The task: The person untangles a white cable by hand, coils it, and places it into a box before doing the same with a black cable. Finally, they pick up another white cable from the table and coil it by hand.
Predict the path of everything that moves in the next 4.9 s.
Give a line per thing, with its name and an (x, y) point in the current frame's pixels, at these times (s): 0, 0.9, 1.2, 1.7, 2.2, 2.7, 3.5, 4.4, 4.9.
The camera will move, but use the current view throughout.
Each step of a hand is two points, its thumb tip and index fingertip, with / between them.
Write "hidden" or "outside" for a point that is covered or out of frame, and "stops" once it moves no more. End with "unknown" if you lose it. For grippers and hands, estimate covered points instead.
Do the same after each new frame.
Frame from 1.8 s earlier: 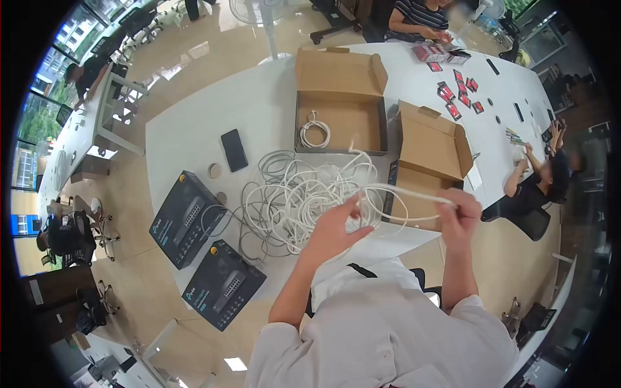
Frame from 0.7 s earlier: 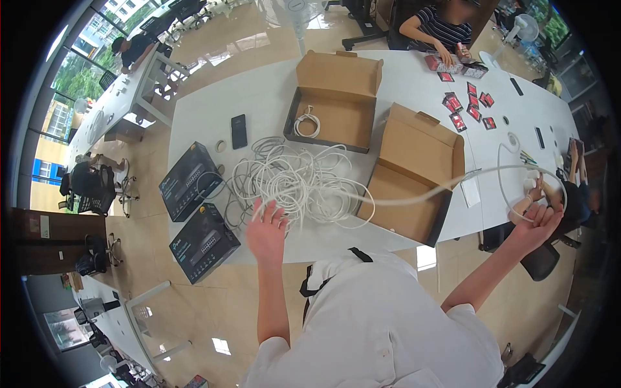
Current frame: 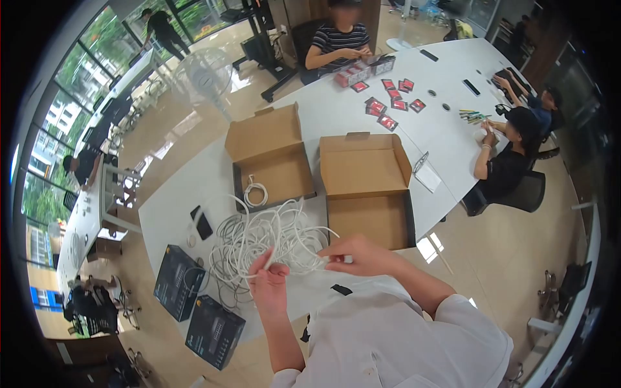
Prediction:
white network cable: (287, 238) (308, 247) (311, 245) (310, 250) (299, 259) (318, 253) (321, 248) (337, 256) (336, 257)
left hand: (260, 274)/(259, 257) (325, 283)/(327, 277) (300, 273)/(310, 272) (283, 268)/(294, 254) (260, 264)/(271, 261) (299, 261)/(301, 260) (297, 250)/(297, 248) (315, 248)/(323, 256) (317, 260)/(318, 251)
right hand: (330, 268)/(323, 258) (334, 240)/(328, 235) (339, 239)/(334, 240) (341, 239)/(333, 252) (332, 245)/(330, 259) (337, 236)/(328, 242) (343, 232)/(336, 237) (352, 233)/(346, 243) (353, 231)/(355, 248)

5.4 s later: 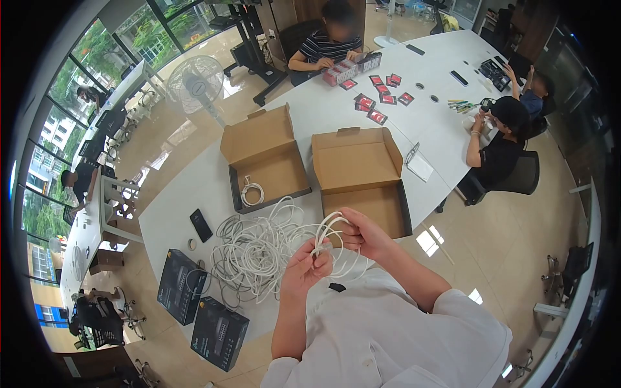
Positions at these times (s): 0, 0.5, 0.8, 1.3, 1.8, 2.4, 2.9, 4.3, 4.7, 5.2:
white network cable: (337, 239) (344, 234) (352, 225) (308, 203) (341, 212) (349, 219) (346, 216) (361, 208) (363, 202) (365, 200)
left hand: (307, 257)/(326, 240) (308, 236)/(326, 248) (318, 225)/(332, 240) (275, 215)/(285, 224) (303, 216)/(315, 225) (323, 218)/(331, 227) (319, 222)/(324, 226) (344, 210)/(355, 215) (343, 200)/(349, 210) (353, 211)/(352, 197)
right hand: (346, 208)/(343, 223) (354, 209)/(342, 211) (366, 202)/(353, 203) (352, 228)/(335, 234) (369, 194)/(360, 200) (364, 213)/(367, 226) (378, 198)/(369, 208) (387, 191)/(384, 210) (389, 183)/(388, 199) (389, 180)/(388, 195)

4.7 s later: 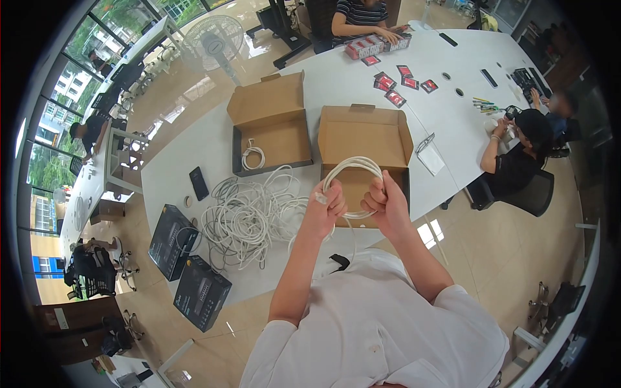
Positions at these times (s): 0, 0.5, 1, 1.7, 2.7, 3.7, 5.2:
white network cable: (353, 187) (356, 185) (357, 185) (316, 163) (349, 191) (346, 194) (358, 197)
left hand: (331, 182)/(337, 194) (341, 195)/(344, 179) (331, 206)/(344, 186) (279, 167)/(291, 176) (350, 213)/(343, 212) (354, 219)/(350, 208) (325, 186)/(334, 200)
right hand: (387, 171)/(382, 189) (388, 168)/(383, 185) (390, 167)/(387, 184) (374, 183)/(353, 178) (380, 166)/(357, 170) (363, 185)/(353, 174) (370, 171)/(366, 171)

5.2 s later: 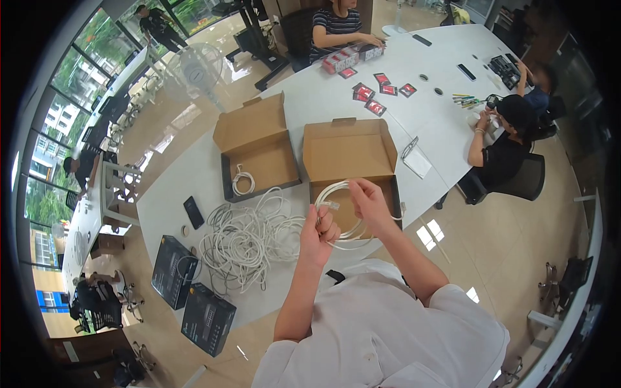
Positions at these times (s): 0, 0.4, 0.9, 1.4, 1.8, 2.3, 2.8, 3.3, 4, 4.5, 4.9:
white network cable: (343, 211) (311, 195) (315, 198) (328, 200) (347, 209) (336, 209) (329, 203) (326, 205) (338, 207) (337, 207) (340, 211)
left hand: (310, 205)/(321, 218) (276, 198)/(289, 208) (280, 201)/(294, 208) (294, 205)/(309, 221) (318, 212)/(328, 230) (301, 204)/(311, 217) (294, 203)/(305, 215) (293, 203)/(307, 217) (310, 199)/(322, 217) stops
right hand: (352, 185)/(348, 186) (345, 228)/(344, 216) (357, 211)/(354, 206) (337, 225)/(339, 236) (347, 207)/(345, 209) (365, 193)/(360, 196) (391, 176)/(386, 179) (349, 221)/(353, 216) (349, 210)/(349, 201) (351, 191)/(350, 181) (344, 199)/(339, 186)

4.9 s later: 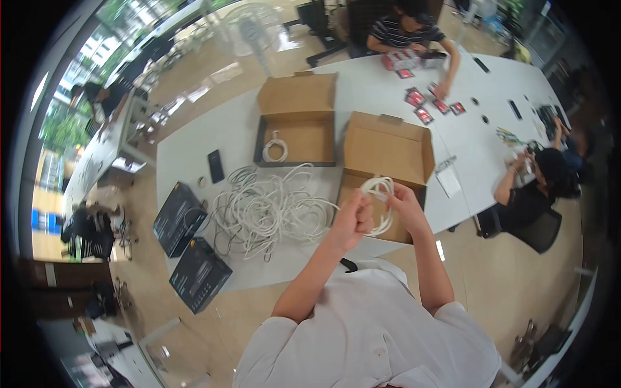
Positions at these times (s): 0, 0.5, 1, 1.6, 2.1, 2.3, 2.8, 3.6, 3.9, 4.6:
white network cable: (376, 206) (356, 212) (321, 213) (264, 225) (257, 244) (249, 249) (255, 251) (265, 238) (270, 236) (302, 213)
left hand: (355, 189)/(361, 207) (334, 195)/(342, 211) (293, 206)/(301, 219) (259, 206)/(267, 223) (257, 222)/(265, 241) (253, 225)/(261, 243) (257, 228)/(264, 245) (268, 216)/(274, 231) (271, 213)/(274, 229) (308, 196)/(307, 211)
right hand: (382, 195)/(380, 181) (385, 188)/(371, 179) (370, 175)/(364, 174) (301, 223)/(299, 221) (294, 228)/(295, 223) (290, 224)/(294, 218) (294, 223)/(301, 217) (308, 225)/(317, 206) (304, 224)/(305, 195) (323, 205)/(314, 188)

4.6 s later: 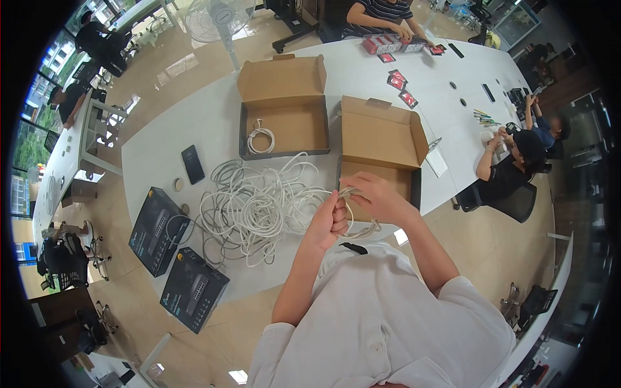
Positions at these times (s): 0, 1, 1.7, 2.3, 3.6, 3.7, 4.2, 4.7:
white network cable: (355, 212) (324, 178) (311, 167) (302, 117) stops
left hand: (334, 191)/(335, 207) (302, 172)/(308, 189) (307, 170)/(314, 171) (308, 184)/(309, 179) (288, 227)/(268, 213) (283, 230)/(272, 218) (243, 229)/(249, 224) (291, 245)/(276, 229)
right hand: (356, 198)/(346, 181) (356, 188)/(349, 190) (332, 164)/(330, 162) (308, 133)/(308, 125) (340, 213)/(339, 206) (337, 215)/(337, 207) (332, 224)/(331, 216) (321, 247)/(318, 240)

